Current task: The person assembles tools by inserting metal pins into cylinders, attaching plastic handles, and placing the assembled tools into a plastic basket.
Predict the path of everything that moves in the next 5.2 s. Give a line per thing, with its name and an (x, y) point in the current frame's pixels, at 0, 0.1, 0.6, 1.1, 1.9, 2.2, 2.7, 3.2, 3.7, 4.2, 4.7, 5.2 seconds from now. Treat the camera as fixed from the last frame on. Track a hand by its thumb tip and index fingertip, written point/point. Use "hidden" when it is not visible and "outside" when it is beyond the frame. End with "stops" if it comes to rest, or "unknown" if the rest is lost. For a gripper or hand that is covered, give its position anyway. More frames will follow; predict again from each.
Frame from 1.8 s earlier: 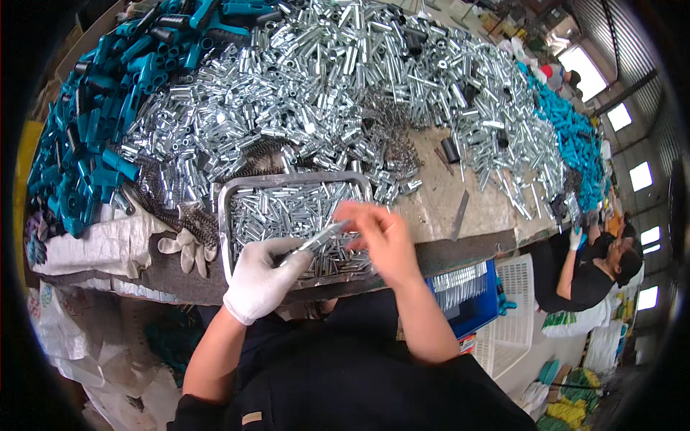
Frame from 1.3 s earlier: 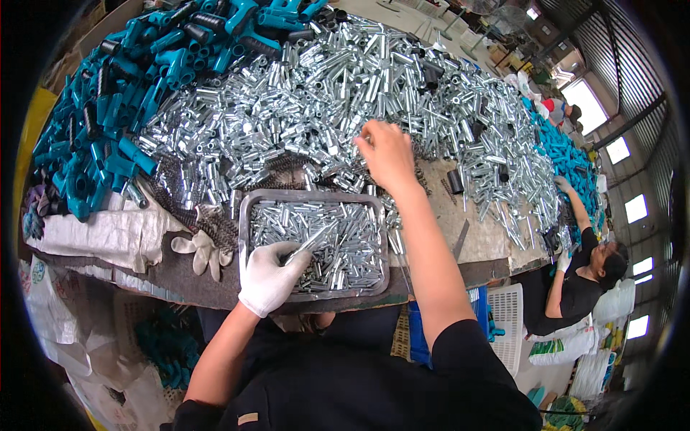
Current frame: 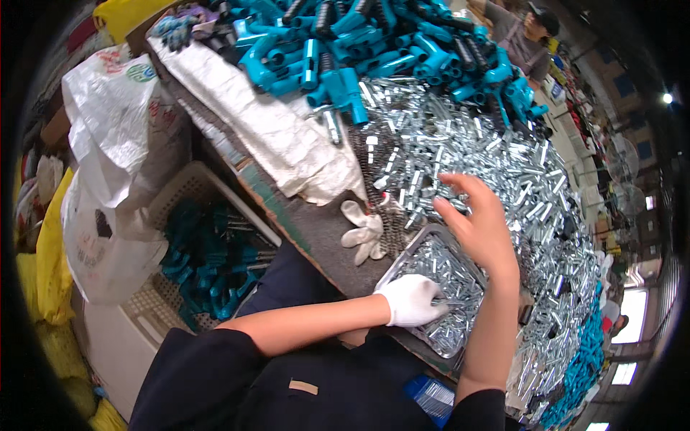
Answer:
metal cylinder with pin: (442, 303) (442, 304) (444, 310) (445, 316) (402, 347) hidden hidden hidden hidden hidden hidden (436, 358)
teal slotted plastic sleeve: (354, 97) (354, 97) (384, 99) (491, 347) (442, 362) (444, 357) (450, 311) (448, 299) (449, 297) (464, 304) (481, 325) (484, 332)
left hand: (446, 309)/(429, 304) (446, 308)/(434, 303) (446, 317)/(445, 308) (442, 318)/(429, 318) (423, 333)/(410, 334) (435, 346)/(423, 344) (440, 313)/(431, 306) (439, 302)/(429, 293) (438, 299)/(430, 292) (443, 312)/(444, 291) (451, 331)/(449, 317) (428, 290)/(430, 287)
right hand: (438, 208)/(447, 184) (393, 166)/(401, 144) (391, 121)/(406, 109) (499, 360)/(498, 353) (450, 357)/(442, 359) (444, 346)/(437, 349) (459, 326)/(464, 325) (457, 330)/(469, 323) (465, 307)/(467, 304) (456, 311)/(464, 313) (473, 330)/(470, 307) (482, 333)/(467, 319)

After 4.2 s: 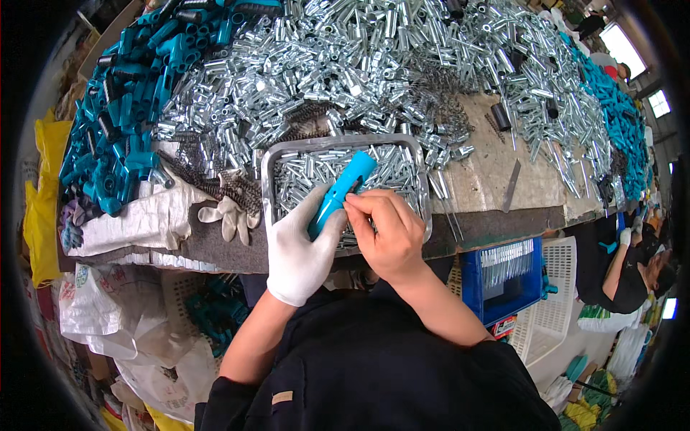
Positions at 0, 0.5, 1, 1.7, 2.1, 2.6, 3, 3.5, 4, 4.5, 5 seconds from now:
metal cylinder with pin: hidden hidden (398, 258) (429, 273) (470, 282) (413, 280) (391, 281) (393, 284) (407, 275) (398, 280) (397, 278)
teal slotted plastic sleeve: (341, 194) (377, 199) (415, 193) (433, 208) (496, 228) (402, 210) (376, 210) (371, 220) (394, 207) (378, 212) (377, 209)
dark coil spring: hidden hidden hidden (374, 163) (342, 186) (305, 214) (308, 214) (313, 214) (318, 215) (309, 207) hidden
left hand: (341, 216)/(332, 194) (358, 231)/(354, 215) (328, 204)/(327, 199) (383, 166)/(382, 154) (462, 173)/(453, 157) (313, 213)/(315, 204) (318, 208)/(309, 203) (373, 227)/(355, 226) (327, 212)/(326, 204) (331, 207)/(325, 203) (356, 216)/(351, 216)
right hand: (350, 204)/(358, 200) (384, 208)/(362, 186) (429, 188)/(396, 191) (446, 208)/(417, 198) (508, 228)/(483, 210) (414, 205)/(396, 211) (389, 203)/(369, 211) (383, 219)/(360, 204) (402, 205)/(385, 205) (397, 200)/(356, 197) (395, 197)/(354, 192)

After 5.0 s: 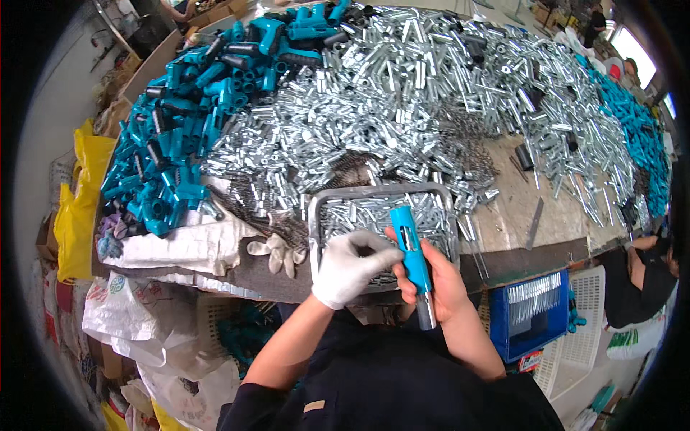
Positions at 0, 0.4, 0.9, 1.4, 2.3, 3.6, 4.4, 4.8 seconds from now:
metal cylinder with pin: (426, 310) (432, 314) (449, 310) (483, 255) (512, 193) (431, 332) (428, 305) hidden
teal slotted plastic sleeve: (411, 249) (427, 247) (451, 240) (466, 247) (527, 159) (405, 295) (408, 252) (416, 256)
black grip sleeve: (524, 157) (524, 157) (524, 157) (524, 157) (524, 157) (393, 270) (405, 240) (417, 246)
left hand: (392, 256)/(388, 255) (415, 253)/(409, 256) (444, 255)/(433, 253) (460, 255)/(450, 242) (434, 261)/(441, 278) (384, 258)/(386, 246) (348, 144)/(346, 135) (396, 211)/(377, 215)
right hand: (427, 239)/(391, 234) (443, 234)/(401, 228) (471, 232)/(428, 222) (487, 243)/(432, 231) (530, 155)/(522, 160) (407, 281)/(389, 293) (405, 246)/(400, 249) (411, 253)/(405, 253)

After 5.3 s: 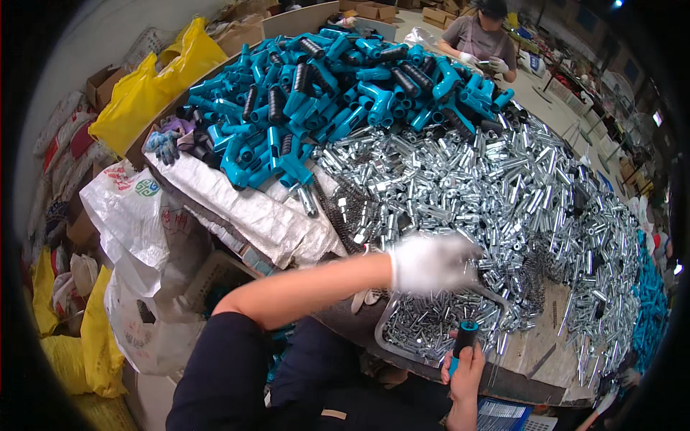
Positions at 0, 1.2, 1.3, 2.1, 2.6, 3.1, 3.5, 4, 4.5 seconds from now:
teal slotted plastic sleeve: (463, 349) (457, 353) (458, 353) (464, 359) (453, 381) (446, 348) (446, 333) (452, 380) (468, 377)
black grip sleeve: (465, 342) (443, 342) (444, 342) (447, 344) (435, 351) (423, 326) (426, 312) (429, 356) (455, 350)
teal and black pistol-grip handle: (291, 169) (495, 269) (496, 267) (491, 279) (472, 266) (470, 268) (466, 264) (489, 319) (484, 298)
left hand: (464, 267)/(462, 242) (499, 288)/(487, 253) (498, 291)/(488, 257) (496, 299)/(494, 271) (505, 293)/(487, 288) (485, 284)/(470, 263) (469, 269)/(446, 251) (487, 257)/(515, 290) (493, 263)/(499, 266)
right hand: (468, 343)/(454, 338) (448, 359)/(455, 345) (449, 358)/(457, 344) (455, 364)/(461, 348) (469, 369)/(435, 361) (444, 352)/(436, 342) (435, 341)/(455, 329) (465, 374)/(428, 371) (468, 368)/(441, 364)

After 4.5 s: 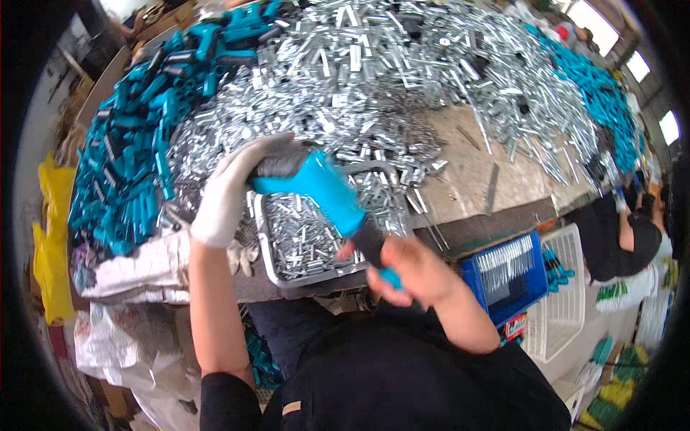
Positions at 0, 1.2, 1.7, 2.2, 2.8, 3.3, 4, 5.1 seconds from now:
metal cylinder with pin: hidden hidden (395, 230) (372, 224) (375, 243) (380, 237) (377, 245) (382, 238)
teal slotted plastic sleeve: (382, 265) (387, 236) (453, 235) (431, 237) (434, 246) (436, 237) (436, 240) (438, 233)
black grip sleeve: (370, 242) (382, 211) (479, 236) (464, 244) (474, 246) (472, 237) (471, 238) (475, 231)
teal and black pistol-grip handle: (315, 181) (325, 137) (539, 248) (514, 268) (531, 264) (528, 250) (529, 246) (534, 238)
threaded metal nozzle: hidden hidden hidden (315, 219) (337, 240) (345, 237) (335, 247) (345, 241)
left hand: (264, 149)/(295, 143) (284, 122)/(286, 121) (253, 169)/(244, 171) (306, 220)/(308, 209) (324, 237)/(325, 236) (333, 256)/(334, 231) (336, 256)/(334, 242) (330, 248)/(338, 210)
right hand: (366, 258)/(344, 269) (368, 260)/(361, 236) (433, 220)/(406, 217) (383, 242)/(378, 211) (380, 251)/(374, 226) (392, 240)/(381, 221) (387, 248)/(376, 229) (393, 233)/(380, 222)

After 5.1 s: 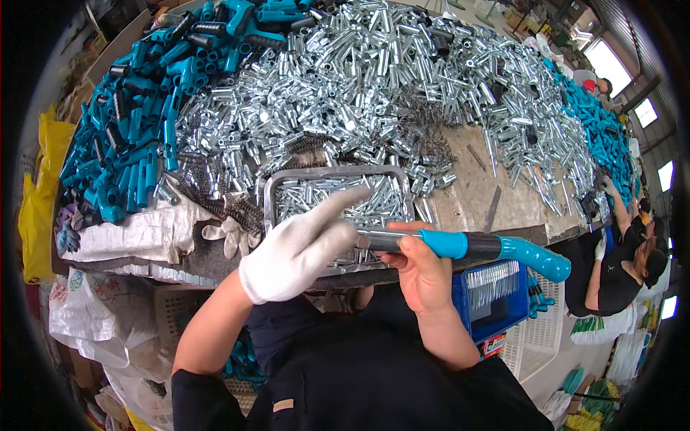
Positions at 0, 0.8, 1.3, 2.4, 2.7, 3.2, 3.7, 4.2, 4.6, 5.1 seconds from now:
metal cylinder with pin: (395, 241) (405, 235) (383, 278) hidden hidden hidden hidden hidden hidden hidden
teal slotted plastic sleeve: (448, 244) (457, 243) (435, 260) (340, 290) hidden hidden hidden hidden hidden hidden
black grip sleeve: (483, 246) (489, 248) (476, 243) (350, 290) hidden hidden hidden hidden hidden hidden
teal and black pistol-grip handle: (536, 258) (538, 263) (544, 228) (376, 294) (367, 293) hidden hidden hidden hidden hidden
threaded metal nozzle: (361, 239) (370, 228) (360, 285) hidden hidden hidden hidden hidden hidden hidden
left hand: (351, 244)/(362, 208) (368, 235)/(379, 195) (378, 307)/(369, 301) (307, 272)/(303, 252) (304, 273)/(295, 251) (307, 286)/(308, 267) (349, 296)/(354, 283) (310, 316)/(320, 304) (277, 356)/(287, 344) (297, 292)/(308, 282)
right hand: (407, 238)/(394, 226) (414, 236)/(404, 224) (391, 269)/(384, 260) (363, 300)/(374, 296) (352, 293)/(362, 285) (315, 271)/(320, 256) (354, 282)/(360, 267) (383, 305)/(386, 290) (412, 312)/(412, 299) (386, 295)/(387, 286)

